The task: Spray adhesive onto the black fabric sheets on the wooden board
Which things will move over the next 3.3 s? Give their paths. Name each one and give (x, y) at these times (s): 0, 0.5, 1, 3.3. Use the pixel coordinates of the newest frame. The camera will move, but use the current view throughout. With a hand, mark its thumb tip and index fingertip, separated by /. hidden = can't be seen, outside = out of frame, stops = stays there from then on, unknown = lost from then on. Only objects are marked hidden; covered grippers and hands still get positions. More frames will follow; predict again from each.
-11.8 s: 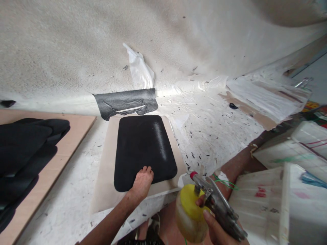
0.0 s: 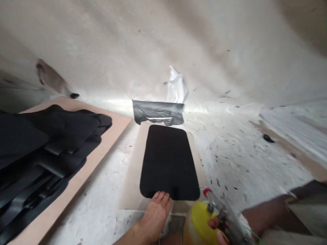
spray gun with yellow cup: hidden hidden outside (242, 240)
left hand: (169, 217)/(173, 203) (184, 211)/(190, 200) (186, 207)/(191, 200) (172, 202)/(177, 197)

